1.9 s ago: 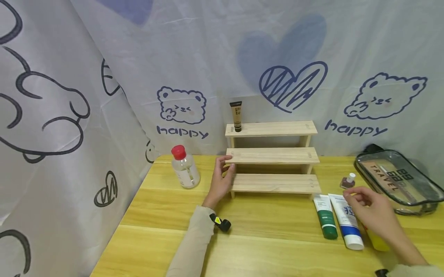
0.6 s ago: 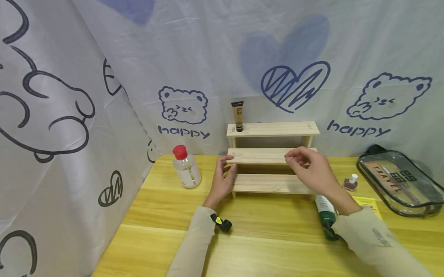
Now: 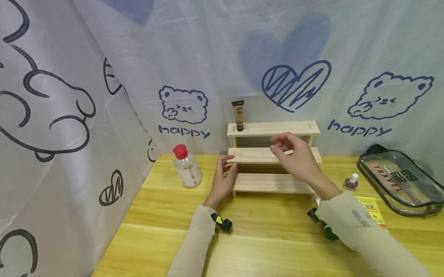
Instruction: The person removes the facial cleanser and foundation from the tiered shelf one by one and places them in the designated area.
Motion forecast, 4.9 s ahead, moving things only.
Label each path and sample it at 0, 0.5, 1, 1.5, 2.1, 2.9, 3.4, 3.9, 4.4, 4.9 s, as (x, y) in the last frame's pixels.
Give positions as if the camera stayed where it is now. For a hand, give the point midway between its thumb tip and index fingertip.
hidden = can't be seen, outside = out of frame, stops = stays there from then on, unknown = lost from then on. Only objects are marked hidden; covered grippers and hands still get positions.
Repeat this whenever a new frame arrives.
beige foundation tube with black cap: (239, 115) (239, 115) (239, 115) (239, 115) (239, 116) (220, 149) (172, 153) stops
left hand: (233, 159) (233, 160) (233, 159) (232, 160) (233, 159) (233, 159) (232, 159) (231, 159) (220, 167) (162, 135)
right hand: (268, 144) (258, 137) (248, 129) (242, 120) (242, 112) (230, 125) (215, 142) (205, 149) (221, 146) (238, 152)

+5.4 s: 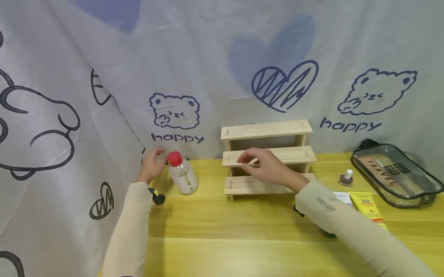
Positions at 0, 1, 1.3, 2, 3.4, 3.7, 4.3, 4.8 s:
beige foundation tube with black cap: (166, 162) (164, 167) (161, 170) (149, 177) (270, 238) (298, 251) (328, 267) (325, 247)
left hand: (166, 154) (169, 168) (160, 172) (149, 184) (271, 246) (299, 262) (333, 276) outside
right hand: (238, 163) (243, 170) (243, 170) (260, 173) (302, 175) (304, 164) (306, 152) (307, 152)

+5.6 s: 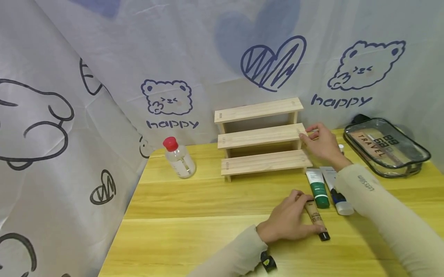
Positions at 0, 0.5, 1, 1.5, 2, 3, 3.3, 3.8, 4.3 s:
beige foundation tube with black cap: (316, 219) (334, 247) (334, 247) (336, 246) (336, 248) (334, 247) (335, 242) stops
left hand: (312, 209) (320, 233) (321, 231) (323, 236) (320, 229) (330, 249) (331, 244) (331, 238) (330, 239)

